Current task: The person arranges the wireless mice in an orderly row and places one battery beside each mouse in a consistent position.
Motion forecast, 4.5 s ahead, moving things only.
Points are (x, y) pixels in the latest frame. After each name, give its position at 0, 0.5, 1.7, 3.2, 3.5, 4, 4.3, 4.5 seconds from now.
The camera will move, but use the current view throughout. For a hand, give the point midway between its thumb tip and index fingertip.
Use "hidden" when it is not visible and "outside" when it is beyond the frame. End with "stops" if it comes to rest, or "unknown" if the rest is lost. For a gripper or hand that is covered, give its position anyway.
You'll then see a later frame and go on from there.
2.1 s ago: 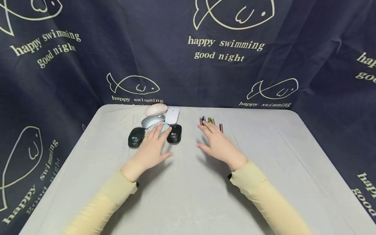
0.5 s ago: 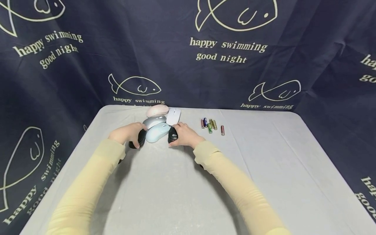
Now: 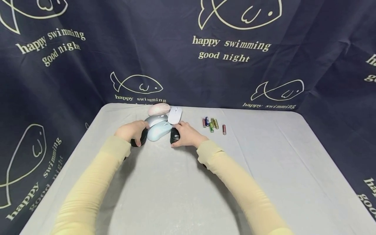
right hand: (175, 136) (176, 143) (176, 143) (158, 132) stops

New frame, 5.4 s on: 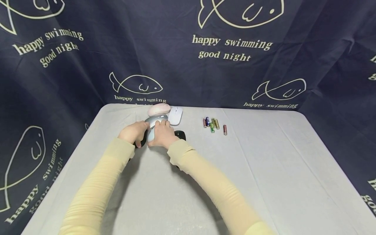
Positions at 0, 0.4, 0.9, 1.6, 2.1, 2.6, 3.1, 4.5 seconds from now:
light blue wireless mouse: (153, 134) (161, 127) (184, 126) (200, 135) (203, 142) stops
right hand: (156, 134) (162, 127) (184, 125) (200, 135) (203, 141) (203, 143) (203, 144) (192, 126)

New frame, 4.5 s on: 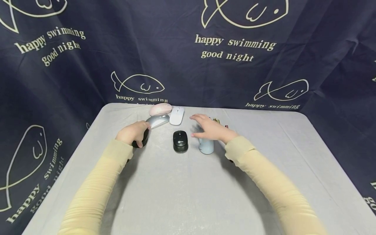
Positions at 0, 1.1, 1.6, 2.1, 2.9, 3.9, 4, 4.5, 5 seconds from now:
right hand: (194, 126) (180, 114) (179, 112) (177, 112) (173, 116) (177, 116) (177, 116) (180, 117) (181, 110)

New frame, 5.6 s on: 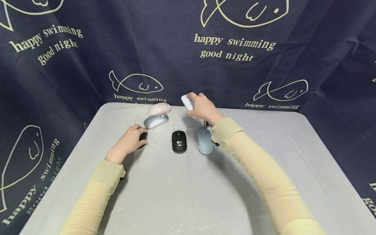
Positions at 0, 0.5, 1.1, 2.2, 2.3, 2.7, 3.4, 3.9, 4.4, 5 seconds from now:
white wireless mouse: (188, 102) (206, 101) (230, 114) (233, 142) (233, 143) (231, 146) (232, 141) stops
right hand: (191, 104) (209, 101) (232, 115) (235, 140) (235, 141) (232, 144) (234, 139) (235, 139) (234, 139) (233, 136)

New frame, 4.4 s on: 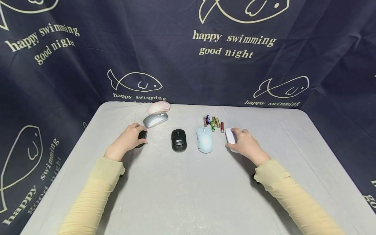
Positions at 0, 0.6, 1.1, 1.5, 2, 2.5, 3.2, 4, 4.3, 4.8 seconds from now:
black wireless mouse: (140, 138) (140, 138) (139, 137) (139, 137) (138, 137) (139, 137) (145, 141) (161, 153) (168, 157) (176, 163)
left hand: (149, 135) (149, 134) (143, 128) (144, 131) (144, 131) (145, 132) (151, 136) (168, 150) (175, 153) (183, 158)

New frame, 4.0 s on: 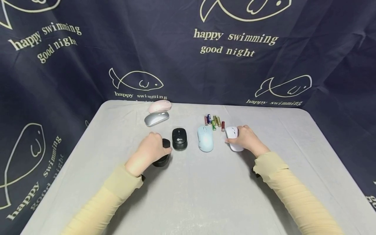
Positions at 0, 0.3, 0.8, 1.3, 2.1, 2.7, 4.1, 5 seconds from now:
black wireless mouse: (162, 151) (168, 156) (176, 162) (180, 165) stops
left hand: (168, 149) (175, 151) (184, 157) (187, 160) (185, 165) (183, 168) (170, 124) (163, 114)

